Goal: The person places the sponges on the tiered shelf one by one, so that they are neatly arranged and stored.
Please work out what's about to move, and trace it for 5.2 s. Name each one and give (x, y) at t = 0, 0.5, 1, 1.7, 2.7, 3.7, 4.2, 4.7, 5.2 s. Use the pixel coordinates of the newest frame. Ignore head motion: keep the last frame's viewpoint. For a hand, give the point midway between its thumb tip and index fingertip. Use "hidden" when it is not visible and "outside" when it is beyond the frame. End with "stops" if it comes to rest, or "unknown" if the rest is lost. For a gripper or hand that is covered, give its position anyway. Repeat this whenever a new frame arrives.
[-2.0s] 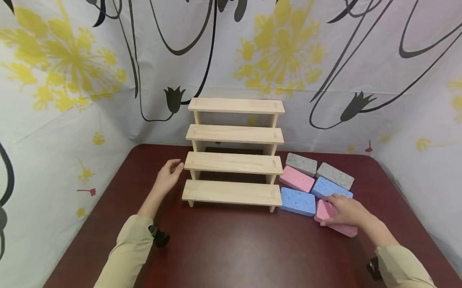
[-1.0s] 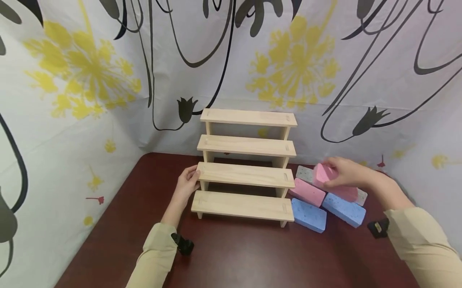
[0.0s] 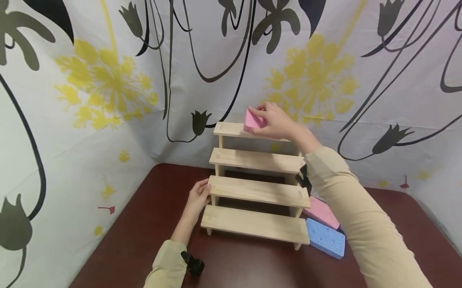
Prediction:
pink sponge: (258, 122) (234, 127) (235, 126) (241, 125) stops
blue sponge: (326, 238) (326, 238) (326, 238) (326, 238) (325, 235) (337, 189) (320, 145) (292, 122) (279, 128)
right hand: (254, 120) (232, 126) (232, 126) (270, 130) (321, 230) (339, 188) (324, 146) (296, 121) (278, 128)

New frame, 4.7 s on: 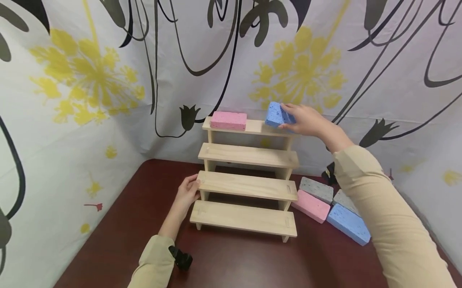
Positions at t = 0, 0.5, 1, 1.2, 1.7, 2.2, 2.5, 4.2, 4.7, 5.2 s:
blue sponge: (280, 117) (268, 123) (268, 123) (268, 123) stops
blue sponge: (349, 224) (349, 224) (349, 224) (349, 224) (349, 224) (349, 224) (349, 224) (353, 212) (336, 171) (307, 140)
right hand: (285, 116) (267, 123) (269, 124) (269, 125) (269, 123) (289, 124) (326, 150) (350, 207) (334, 166) (306, 138)

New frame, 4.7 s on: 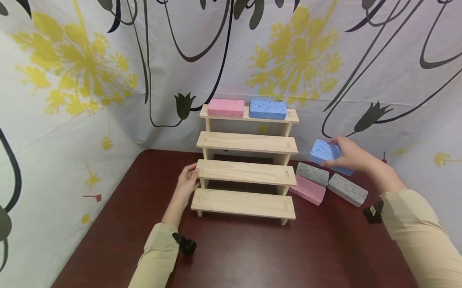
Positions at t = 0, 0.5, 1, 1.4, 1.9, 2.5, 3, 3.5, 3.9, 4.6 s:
blue sponge: (332, 158) (303, 126) (252, 115) (231, 123) (223, 129) (221, 138) stops
right hand: (329, 152) (302, 125) (253, 116) (232, 121) (224, 129) (222, 138) (244, 140) (303, 149) (314, 177) (312, 193)

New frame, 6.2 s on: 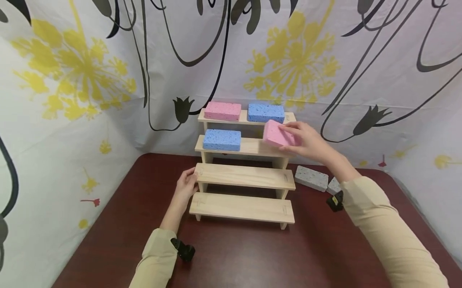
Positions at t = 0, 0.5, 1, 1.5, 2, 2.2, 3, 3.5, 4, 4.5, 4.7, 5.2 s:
pink sponge: (281, 137) (264, 142) stops
gray sponge: (334, 186) (334, 186) (334, 186) (334, 186) (344, 190) (344, 191) (340, 166) (307, 133) (252, 131) (218, 160) (219, 171) (219, 171)
right hand: (285, 138) (266, 145) (270, 147) (323, 160) (343, 190) (347, 192) (343, 164) (313, 135) (259, 135) (222, 164) (221, 173) (221, 173)

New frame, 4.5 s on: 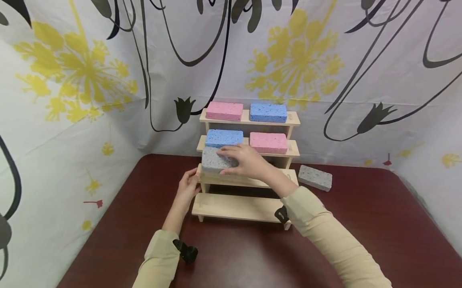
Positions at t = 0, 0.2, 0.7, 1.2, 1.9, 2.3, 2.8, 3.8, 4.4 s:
gray sponge: (219, 161) (221, 171) stops
gray sponge: (315, 178) (315, 178) (315, 178) (315, 178) (315, 178) (312, 176) (308, 181) (319, 146) (280, 155)
right hand: (224, 164) (223, 174) (223, 174) (231, 173) (309, 168) (314, 169) (313, 179) (326, 145) (285, 155)

